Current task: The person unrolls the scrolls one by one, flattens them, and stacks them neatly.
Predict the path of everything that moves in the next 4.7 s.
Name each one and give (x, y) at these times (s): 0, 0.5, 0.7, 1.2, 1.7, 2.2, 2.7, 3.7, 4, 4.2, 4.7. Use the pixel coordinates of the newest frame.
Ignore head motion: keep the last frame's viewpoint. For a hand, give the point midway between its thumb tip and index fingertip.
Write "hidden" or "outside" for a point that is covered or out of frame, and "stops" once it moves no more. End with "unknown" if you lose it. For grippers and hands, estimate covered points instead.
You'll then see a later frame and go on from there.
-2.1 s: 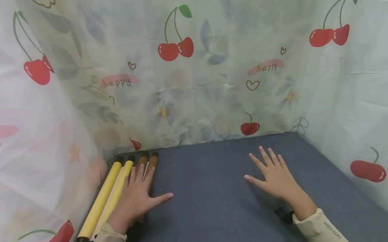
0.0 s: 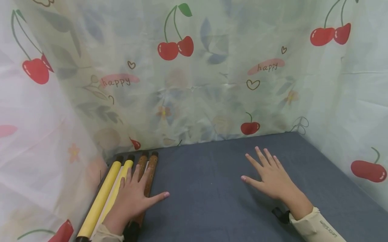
right hand: (242, 164) (237, 172) (233, 175) (221, 179) (206, 180) (187, 184) (170, 191) (147, 195) (145, 196) (145, 197) (146, 193)

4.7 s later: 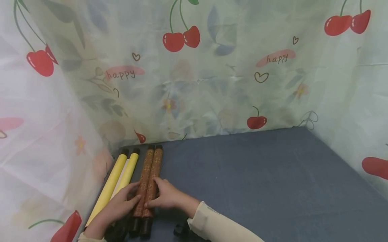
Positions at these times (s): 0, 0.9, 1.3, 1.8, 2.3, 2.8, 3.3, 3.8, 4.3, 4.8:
brown patterned scroll: (149, 182) (150, 182) (150, 182) (156, 181) (170, 177) (195, 174) (213, 174) (226, 175) stops
left hand: (144, 186) (146, 187) (146, 186) (152, 186) (167, 182) (191, 179) (211, 178) (223, 179) stops
right hand: (152, 187) (152, 188) (153, 188) (159, 187) (175, 182) (199, 180) (219, 180) (230, 180) stops

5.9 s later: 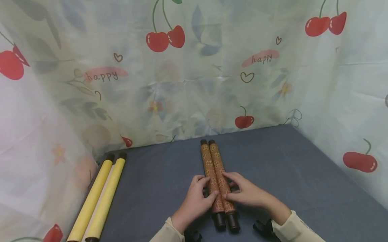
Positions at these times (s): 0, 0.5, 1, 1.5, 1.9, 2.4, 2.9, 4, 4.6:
left hand: (214, 181) (216, 182) (213, 184) (209, 185) (210, 189) (214, 189) (205, 190) stops
right hand: (221, 180) (217, 183) (221, 185) (226, 184) (226, 185) (219, 188) (223, 187) (227, 190) (228, 192)

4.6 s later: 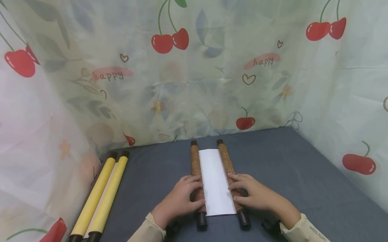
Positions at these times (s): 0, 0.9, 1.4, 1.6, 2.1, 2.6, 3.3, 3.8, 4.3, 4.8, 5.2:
left hand: (204, 190) (198, 190) (195, 190) (193, 190) (189, 192) (186, 193) (186, 194) (186, 196) (187, 194) (181, 194) (181, 195)
right hand: (229, 191) (236, 189) (238, 189) (240, 188) (240, 189) (243, 189) (245, 189) (246, 184) (247, 183) (253, 182) (252, 186)

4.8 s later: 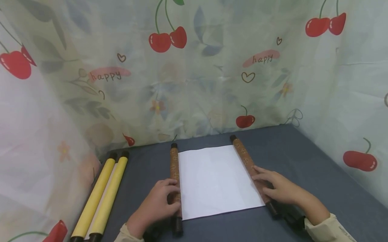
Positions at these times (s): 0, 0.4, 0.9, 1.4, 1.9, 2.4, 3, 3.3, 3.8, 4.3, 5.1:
left hand: (182, 194) (181, 194) (176, 196) (176, 200) (171, 199) (166, 200) (162, 199) (162, 199) (158, 200) (155, 200) (155, 200)
right hand: (253, 181) (253, 185) (258, 183) (258, 185) (261, 184) (264, 183) (270, 182) (269, 184) (277, 181) (275, 185) (280, 183)

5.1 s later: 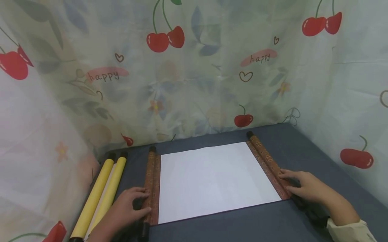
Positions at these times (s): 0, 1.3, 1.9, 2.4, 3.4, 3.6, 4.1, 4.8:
left hand: (154, 200) (150, 200) (150, 200) (151, 200) (150, 199) (151, 199) (152, 201) (137, 198)
right hand: (278, 181) (281, 179) (281, 180) (281, 180) (280, 179) (279, 178) (267, 173) (241, 171)

